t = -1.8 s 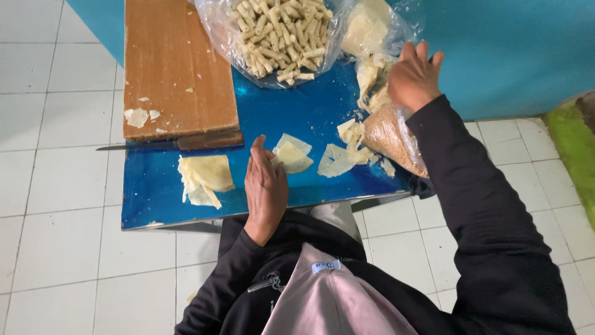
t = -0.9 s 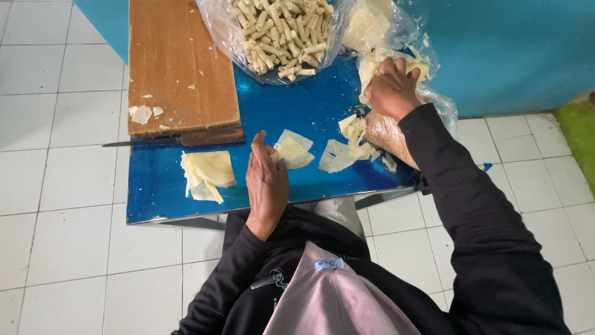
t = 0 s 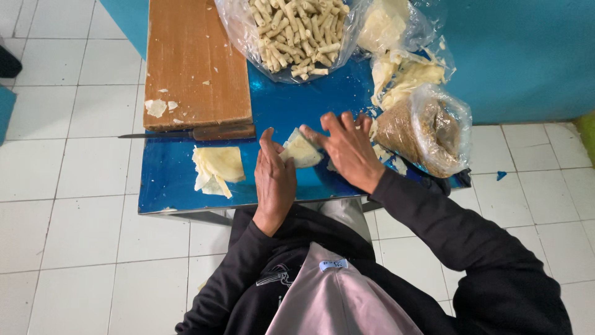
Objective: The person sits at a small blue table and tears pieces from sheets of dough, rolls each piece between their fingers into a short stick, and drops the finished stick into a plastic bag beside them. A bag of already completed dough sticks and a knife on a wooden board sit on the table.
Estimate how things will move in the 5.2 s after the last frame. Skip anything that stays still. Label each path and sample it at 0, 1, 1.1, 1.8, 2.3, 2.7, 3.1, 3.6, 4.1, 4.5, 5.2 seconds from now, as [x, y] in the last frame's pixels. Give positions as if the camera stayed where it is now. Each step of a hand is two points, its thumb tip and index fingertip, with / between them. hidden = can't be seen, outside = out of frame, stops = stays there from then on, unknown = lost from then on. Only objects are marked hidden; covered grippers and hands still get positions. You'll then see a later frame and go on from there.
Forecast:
left hand: [288, 161]/[270, 128] [288, 162]/[270, 129] [287, 162]/[270, 130] [284, 158]/[266, 132] [284, 159]/[268, 131] [287, 155]/[271, 127] [291, 158]/[277, 126] [291, 162]/[287, 133] [291, 159]/[288, 136] [296, 165]/[298, 155] [298, 158]/[297, 152]
right hand: [332, 141]/[304, 130] [336, 145]/[301, 130] [344, 142]/[312, 128] [446, 146]/[432, 148] [445, 109]/[431, 113] [318, 142]/[300, 144] [331, 159]/[305, 153] [339, 157]/[324, 154] [339, 172]/[325, 160] [313, 160]/[318, 158] [306, 157]/[307, 150]

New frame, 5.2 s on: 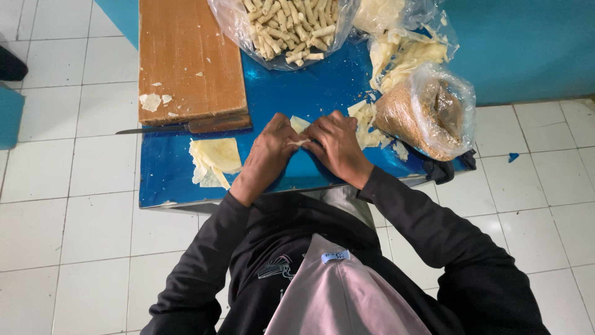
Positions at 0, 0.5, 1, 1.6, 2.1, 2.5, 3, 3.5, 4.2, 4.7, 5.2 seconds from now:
small yellowish dough wrapper: [299, 133] [297, 132] [297, 131] [296, 123] [294, 122] [309, 122] [303, 55] hidden hidden hidden hidden
left hand: [295, 146]/[295, 139] [295, 138]/[293, 133] [294, 139]/[291, 131] [286, 144]/[276, 134] [285, 144]/[277, 137] [285, 144]/[276, 138] [284, 138]/[280, 137] [282, 139]/[280, 133] [284, 142]/[278, 129] [289, 138]/[282, 125] [301, 148]/[292, 124]
right hand: [304, 144]/[304, 137] [303, 137]/[303, 134] [302, 136]/[303, 129] [321, 131]/[299, 117] [302, 127]/[296, 119] [317, 124]/[313, 117] [315, 54]/[310, 54] [394, 25]/[385, 19] [434, 133]/[434, 126] [332, 121]/[335, 120] [336, 137]/[307, 132]

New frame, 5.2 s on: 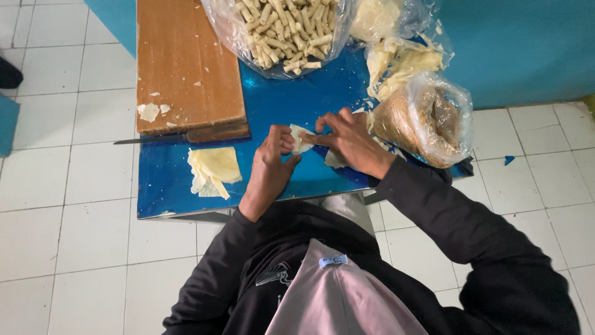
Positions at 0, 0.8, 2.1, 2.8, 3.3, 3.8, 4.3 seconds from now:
thin translucent dough wrapper: [301, 140] [305, 138] [297, 135] [293, 134] [298, 131] [292, 130] [288, 125]
left hand: [300, 157]/[291, 133] [293, 145]/[294, 129] [292, 137]/[297, 135] [292, 141]/[288, 136] [289, 138]/[286, 133] [284, 138]/[285, 125] [189, 167]/[181, 160]
right hand: [334, 145]/[305, 140] [334, 140]/[322, 132] [302, 138]/[302, 135] [297, 144]/[299, 134] [297, 141]/[299, 130] [310, 136]/[300, 130] [299, 129]/[284, 115]

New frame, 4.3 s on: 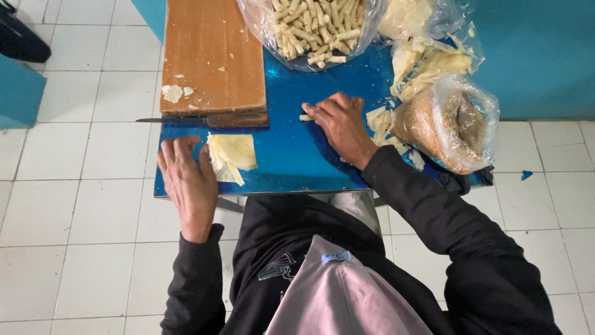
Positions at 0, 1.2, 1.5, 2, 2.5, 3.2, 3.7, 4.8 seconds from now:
stack of pale yellow dough sheets: [232, 155] [263, 147] [268, 143] [268, 141] [270, 139] [264, 135] [262, 134] [260, 147]
thin dough wrapper with small holes: hidden hidden hidden hidden hidden [327, 101] [318, 121] [318, 121]
left hand: [206, 150]/[198, 143] [250, 132]/[252, 132] [266, 133]/[255, 128] [269, 135]/[259, 121] [272, 133]/[264, 122] [248, 128]/[245, 125] [252, 139]/[249, 134] [260, 137]/[255, 127]
right hand: [317, 123]/[302, 107] [263, 137]/[267, 131] [275, 129]/[274, 127] [280, 128]/[275, 130] [286, 130]/[280, 133] [331, 111]/[329, 111] [266, 146]/[270, 137] [278, 135]/[273, 139]

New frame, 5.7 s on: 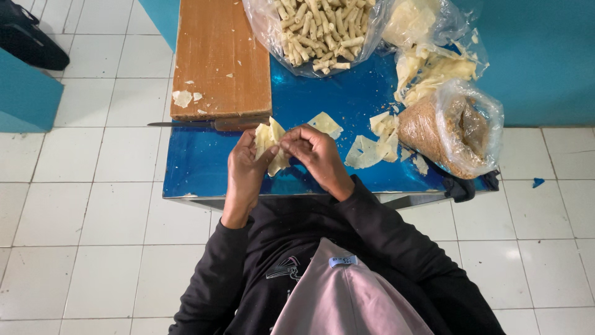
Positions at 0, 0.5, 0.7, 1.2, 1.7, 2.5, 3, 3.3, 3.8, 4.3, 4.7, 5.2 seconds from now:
stack of pale yellow dough sheets: [271, 144] [271, 146] [272, 148] [277, 150] [279, 142] [278, 145] [282, 150] [282, 147] [279, 143] [281, 148] stops
right hand: [285, 144]/[283, 142] [290, 145]/[284, 145] [291, 142]/[286, 144] [295, 142]/[287, 144] [296, 145]/[293, 147] [299, 142]/[296, 137] [301, 138]/[295, 133] [303, 133]/[297, 136] [287, 151]/[294, 137] [292, 143]/[290, 139] [295, 139]/[296, 141] [309, 131]/[306, 136]

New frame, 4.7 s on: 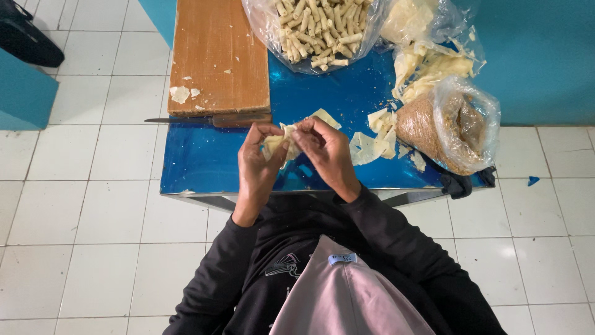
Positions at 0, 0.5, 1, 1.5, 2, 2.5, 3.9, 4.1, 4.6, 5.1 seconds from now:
stack of pale yellow dough sheets: [281, 144] [284, 142] [240, 152] [234, 154] stops
pale dough wrapper: hidden [298, 131] [328, 126] [315, 132] [323, 133] [321, 132] [320, 148] stops
left hand: [288, 145]/[280, 134] [279, 134]/[274, 131] [234, 141]/[220, 126] [290, 144]/[290, 127] [311, 150]/[314, 126] [330, 159]/[335, 134] [317, 155]/[316, 132] [315, 135]/[311, 128] [321, 122]/[316, 121] [299, 122]/[300, 123]
right hand: [294, 134]/[295, 137] [308, 127]/[305, 132] [347, 119]/[346, 120] [323, 134]/[314, 123] [338, 128]/[333, 118] [339, 121]/[338, 119] [336, 119]/[339, 115] [335, 106]/[339, 103] [329, 115]/[330, 121] [341, 112]/[341, 117]

